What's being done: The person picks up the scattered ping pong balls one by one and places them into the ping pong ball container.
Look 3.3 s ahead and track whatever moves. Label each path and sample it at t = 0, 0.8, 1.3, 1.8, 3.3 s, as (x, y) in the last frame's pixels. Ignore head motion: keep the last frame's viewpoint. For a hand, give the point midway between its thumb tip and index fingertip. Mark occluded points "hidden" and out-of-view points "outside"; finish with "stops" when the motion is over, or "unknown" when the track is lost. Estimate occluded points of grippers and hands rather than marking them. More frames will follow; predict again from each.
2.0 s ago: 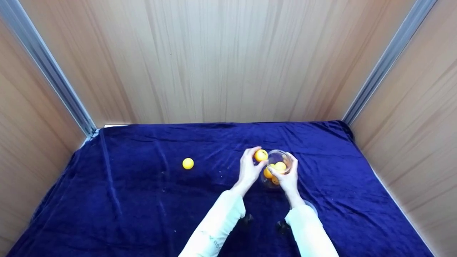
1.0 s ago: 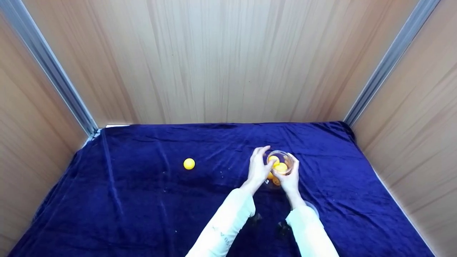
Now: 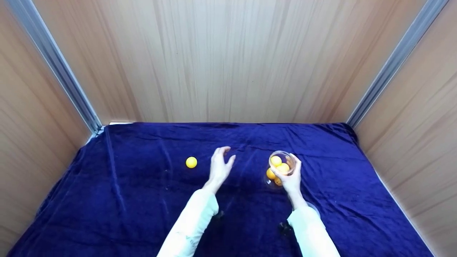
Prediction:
orange ping pong ball: (191, 162) (191, 162) (191, 162) (192, 161) (209, 150)
left hand: (229, 152) (200, 154) (192, 157) (189, 159) (208, 149)

